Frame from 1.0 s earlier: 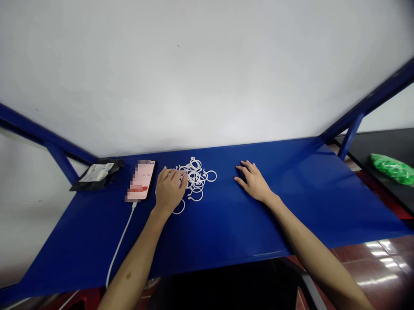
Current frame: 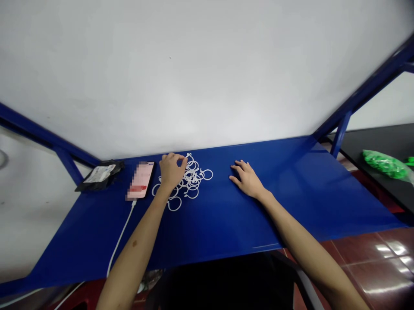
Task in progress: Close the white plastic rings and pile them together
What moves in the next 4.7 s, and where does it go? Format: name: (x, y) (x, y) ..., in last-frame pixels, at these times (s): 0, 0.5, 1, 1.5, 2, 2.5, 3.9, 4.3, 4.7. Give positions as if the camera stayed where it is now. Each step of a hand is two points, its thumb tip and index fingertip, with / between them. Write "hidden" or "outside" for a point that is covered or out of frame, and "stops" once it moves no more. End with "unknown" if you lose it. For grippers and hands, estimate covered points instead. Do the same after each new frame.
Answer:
white plastic ring: (186, 160) (214, 187) (213, 198) (216, 202) (218, 197) (241, 172) (240, 176) stops
white plastic ring: (207, 175) (207, 175) (207, 175) (207, 175) (207, 175) (211, 173) (215, 191) (214, 194) (218, 201)
left hand: (186, 158)/(185, 162) (211, 188)/(212, 187) (212, 191)/(211, 192) (213, 197)/(211, 201) (213, 193)/(214, 194) (206, 186)/(214, 177) (210, 189)/(212, 189) (210, 191)/(212, 191) (214, 196)/(213, 198)
right hand: (231, 176)/(231, 167) (221, 186)/(219, 183) (216, 191)/(216, 193) (218, 196)/(217, 200) (218, 193)/(216, 193) (241, 167)/(241, 166) (217, 189)/(216, 187) (216, 192)/(217, 192) (218, 194)/(216, 195)

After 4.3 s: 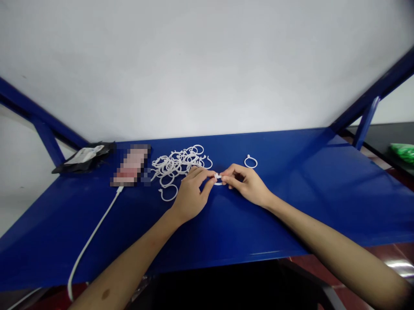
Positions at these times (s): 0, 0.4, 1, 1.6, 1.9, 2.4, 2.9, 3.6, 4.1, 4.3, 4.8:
white plastic ring: (219, 180) (224, 189) (223, 196) (247, 164) stops
white plastic ring: (206, 163) (206, 163) (206, 163) (206, 163) (212, 166) (223, 174) (227, 190) (228, 191) (226, 192) (230, 180) (240, 169)
left hand: (214, 177)/(216, 178) (219, 183)/(217, 186) (215, 184)/(214, 184) (207, 172)/(208, 166) (212, 173)/(213, 173) (221, 184)/(225, 184) (223, 186)/(219, 187) (220, 182)/(215, 187) (217, 183)/(212, 182) (207, 174)/(206, 172) (199, 171)/(202, 168)
right hand: (221, 178)/(222, 179) (224, 180)/(221, 183) (222, 189)/(220, 192) (245, 159)/(240, 159) (236, 162)/(234, 159) (227, 173)/(222, 168) (223, 182)/(217, 186) (224, 184)/(217, 187) (222, 186)/(218, 187) (228, 175)/(225, 174) (237, 164)/(235, 158)

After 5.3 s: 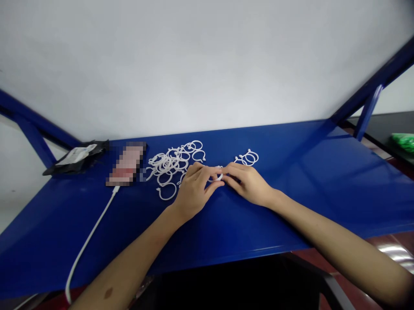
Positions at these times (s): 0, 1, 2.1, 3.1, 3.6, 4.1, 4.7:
white plastic ring: (217, 174) (220, 174) (226, 178) (226, 184) (226, 190) (245, 158) (245, 158)
left hand: (222, 180)/(221, 174) (206, 178)/(218, 164) (215, 176)/(218, 171) (219, 175)/(217, 177) (217, 176)/(214, 183) (215, 180)/(214, 181) (219, 180)/(218, 183)
right hand: (223, 177)/(215, 173) (227, 176)/(219, 176) (227, 169)/(222, 170) (223, 176)/(222, 177) (224, 182)/(220, 186) (244, 152)/(241, 153) (245, 152)/(241, 151)

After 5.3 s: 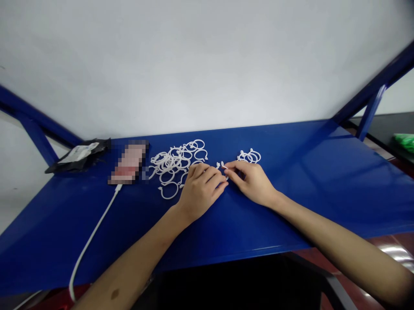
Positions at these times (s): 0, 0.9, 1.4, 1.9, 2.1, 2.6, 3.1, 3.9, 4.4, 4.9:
white plastic ring: (222, 171) (229, 190) (243, 153) (237, 155) stops
white plastic ring: hidden hidden hidden (208, 175) (217, 175) (225, 180) (227, 175) (227, 187) (247, 154) (246, 154)
white plastic ring: (201, 155) (201, 155) (201, 155) (201, 155) (201, 155) (201, 155) (201, 155) (201, 155) (202, 155) (215, 170)
left hand: (226, 180)/(224, 182) (224, 178)/(217, 181) (206, 172)/(208, 168) (219, 172)/(220, 172) (220, 172)/(220, 170) (220, 172)/(218, 167) (218, 168)/(212, 175) (221, 175)/(218, 181) (204, 167)/(207, 157) (214, 174)/(223, 167)
right hand: (226, 170)/(222, 169) (226, 183)/(218, 185) (244, 148)/(241, 146) (238, 157)/(231, 151) (227, 174)/(219, 165) (225, 175)/(224, 174) (226, 176)/(221, 167) (225, 179)/(222, 182) (246, 148)/(241, 147) (235, 161)/(229, 156)

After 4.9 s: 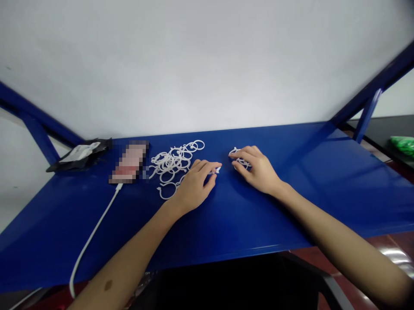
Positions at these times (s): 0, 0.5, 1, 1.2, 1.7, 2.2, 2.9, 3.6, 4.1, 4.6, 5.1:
white plastic ring: (214, 171) (222, 175) (226, 182) (223, 187) (248, 152) (248, 150) (248, 150) (248, 150) hidden hidden hidden
white plastic ring: hidden hidden hidden hidden hidden (208, 181) (222, 171) (223, 192) (246, 154) (244, 154) (242, 155)
white plastic ring: hidden hidden hidden hidden hidden hidden hidden hidden hidden (184, 156) (218, 174)
left hand: (214, 174)/(222, 168) (215, 167)/(212, 170) (219, 175)/(214, 171) (215, 178)/(216, 178) (205, 173)/(197, 171) (209, 181)/(216, 180) (221, 181)/(222, 184) (217, 178)/(215, 178) (190, 162)/(185, 157) (190, 158)/(190, 155) (221, 182)/(223, 184)
right hand: (234, 161)/(228, 157) (219, 187)/(219, 175) (225, 175)/(222, 175) (224, 180)/(222, 184) (245, 147)/(243, 148) (252, 144)/(250, 144) (227, 168)/(224, 166) (223, 186)/(220, 189) (248, 147)/(246, 145) (240, 154)/(237, 150) (224, 170)/(222, 171)

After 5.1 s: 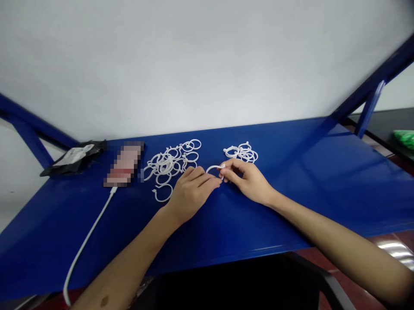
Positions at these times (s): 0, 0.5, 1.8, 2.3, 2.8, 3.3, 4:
white plastic ring: (215, 174) (213, 170) (242, 155) hidden hidden hidden hidden
white plastic ring: hidden hidden hidden (213, 171) (221, 182) (222, 189) (242, 148)
left hand: (218, 182)/(221, 184) (220, 181)/(221, 183) (199, 169)/(192, 165) (216, 177)/(213, 182) (214, 172)/(208, 168) (214, 175)/(211, 175) (199, 166)/(197, 166)
right hand: (221, 170)/(219, 171) (221, 170)/(221, 164) (241, 149)/(239, 148) (225, 166)/(222, 163) (221, 173)/(218, 173) (220, 182)/(216, 185) (243, 142)/(241, 143)

